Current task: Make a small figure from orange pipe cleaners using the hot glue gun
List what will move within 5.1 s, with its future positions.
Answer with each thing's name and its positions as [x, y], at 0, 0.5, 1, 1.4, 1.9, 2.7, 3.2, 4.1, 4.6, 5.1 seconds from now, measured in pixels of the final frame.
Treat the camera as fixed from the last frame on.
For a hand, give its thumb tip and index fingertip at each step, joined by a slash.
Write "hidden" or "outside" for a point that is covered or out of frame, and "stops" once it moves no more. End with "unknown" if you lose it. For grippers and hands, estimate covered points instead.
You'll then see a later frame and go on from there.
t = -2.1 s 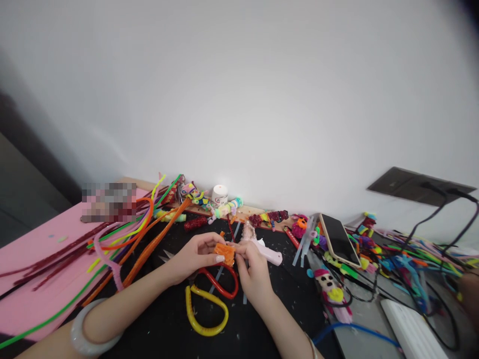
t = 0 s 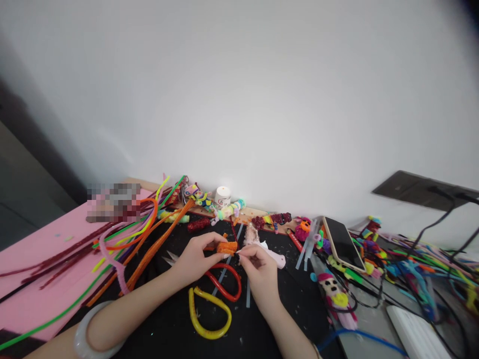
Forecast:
orange pipe cleaner figure body: [228, 247] [228, 250] [229, 250] [230, 249] [231, 250] [232, 252] [232, 252] [231, 254] stops
right hand: [241, 254]/[239, 257] [239, 255]/[237, 260] [239, 255]/[239, 264] [240, 254]/[241, 261] [245, 250]/[245, 258] [246, 253]/[246, 267] [244, 254]/[244, 268] [244, 254]/[243, 268] [245, 254]/[244, 267] [245, 255]/[245, 264]

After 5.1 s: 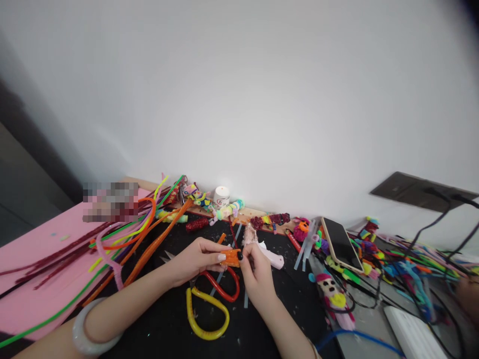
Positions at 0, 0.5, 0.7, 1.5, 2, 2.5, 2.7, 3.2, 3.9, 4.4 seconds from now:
orange pipe cleaner figure body: [230, 257] [231, 258] [230, 260] [219, 235] [227, 249] [234, 254] [233, 254] [230, 256] [228, 255] [226, 244]
left hand: [228, 258]/[234, 252] [229, 258]/[234, 252] [231, 265]/[234, 255] [218, 234]/[218, 231] [227, 255]/[228, 244] [230, 261]/[232, 249] [230, 260]/[233, 251] [229, 265]/[231, 245] [227, 258]/[231, 250] [222, 241]/[223, 240]
right hand: [243, 255]/[243, 264] [245, 255]/[242, 265] [245, 257]/[241, 267] [264, 254]/[263, 236] [242, 260]/[243, 243] [240, 257]/[237, 254] [240, 256]/[236, 251] [241, 254]/[235, 252] [236, 253]/[234, 250] [246, 248]/[240, 242]

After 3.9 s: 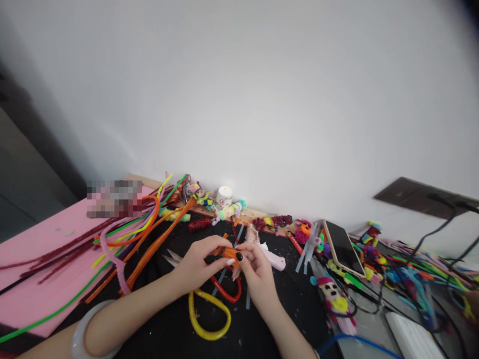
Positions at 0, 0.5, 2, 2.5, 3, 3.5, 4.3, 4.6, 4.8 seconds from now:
orange pipe cleaner figure body: [231, 255] [230, 245] [218, 229] [222, 229] stops
pale pink hot glue gun: [257, 242] [257, 242] [265, 234] [251, 254] [250, 254] [252, 252] [258, 250] [251, 252] [249, 255]
left hand: [231, 259]/[235, 251] [226, 241]/[227, 241] [212, 228]/[217, 226] [216, 231]/[220, 228] stops
right hand: [239, 254]/[237, 251] [249, 249]/[243, 243] [264, 244]/[268, 229] [244, 261]/[251, 268] [243, 260]/[251, 269] [245, 258]/[249, 265] [250, 254]/[254, 261] [246, 258]/[251, 265] [243, 260]/[248, 267]

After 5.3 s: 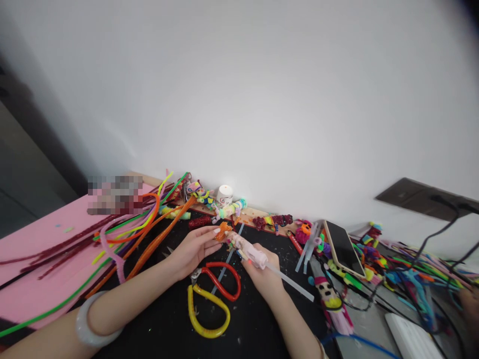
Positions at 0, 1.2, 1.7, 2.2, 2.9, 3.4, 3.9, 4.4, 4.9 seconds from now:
orange pipe cleaner figure body: [224, 230] [224, 231] [223, 233] [222, 229] [223, 244] [228, 248] [228, 241] [231, 242] [232, 246]
pale pink hot glue gun: [251, 252] [251, 251] [253, 249] [258, 241] [254, 240] stops
short orange pipe cleaner strip: hidden hidden hidden hidden hidden hidden [247, 251] [235, 253] [233, 253]
left hand: [218, 232]/[221, 228] [218, 233]/[222, 227] [220, 232]/[222, 227] [218, 229]/[220, 226] [220, 239]/[226, 238] [223, 246]/[231, 242] [224, 239]/[228, 236] [229, 241]/[229, 238] [231, 243]/[228, 240]
right hand: [245, 256]/[249, 264] [246, 257]/[253, 265] [249, 255]/[255, 263] [259, 247]/[257, 240] [246, 260]/[240, 245] [241, 261]/[235, 265] [256, 250]/[251, 259] [245, 257]/[241, 264] [244, 257]/[240, 263]

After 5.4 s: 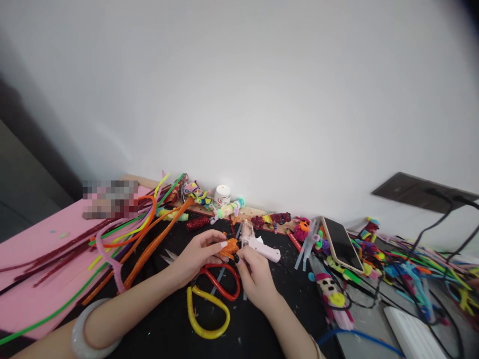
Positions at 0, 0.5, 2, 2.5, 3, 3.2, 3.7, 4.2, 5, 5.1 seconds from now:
left hand: [229, 243]/[226, 240] [230, 246]/[223, 244] [233, 252]/[228, 245] [233, 251]/[228, 245] [232, 252]/[228, 246] [232, 251]/[228, 245] [229, 246]/[227, 240] stops
right hand: [240, 259]/[236, 267] [241, 257]/[240, 266] [245, 254]/[246, 264] [245, 253]/[246, 261] [245, 253]/[243, 254] [245, 252]/[239, 246] stops

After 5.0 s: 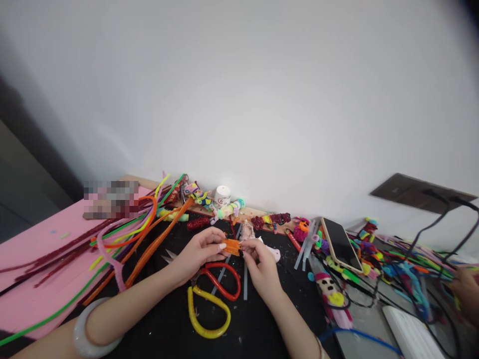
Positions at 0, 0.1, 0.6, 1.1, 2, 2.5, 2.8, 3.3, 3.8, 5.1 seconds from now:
orange pipe cleaner figure body: [232, 246] [232, 246] [232, 249] [232, 248] [219, 225] [218, 225] [219, 228] [222, 233] [219, 231] [216, 228]
pale pink hot glue gun: [250, 236] [250, 236] [250, 236] [250, 236] [251, 242] [260, 240] [252, 250] [247, 254] [250, 248] [251, 247]
left hand: [229, 245]/[225, 239] [229, 246]/[225, 240] [230, 247]/[225, 242] [230, 247]/[225, 242] [215, 227]/[212, 223] [215, 227]/[215, 220] [219, 235]/[218, 224] [219, 239]/[221, 230] [216, 236]/[218, 227] [214, 234]/[216, 227]
right hand: [246, 252]/[240, 247] [246, 252]/[241, 248] [246, 252]/[242, 252] [246, 251]/[242, 251] [260, 255]/[258, 236] [255, 244]/[255, 236] [245, 254]/[244, 252] [241, 258]/[242, 259] [245, 253]/[246, 253] [246, 253]/[246, 255]

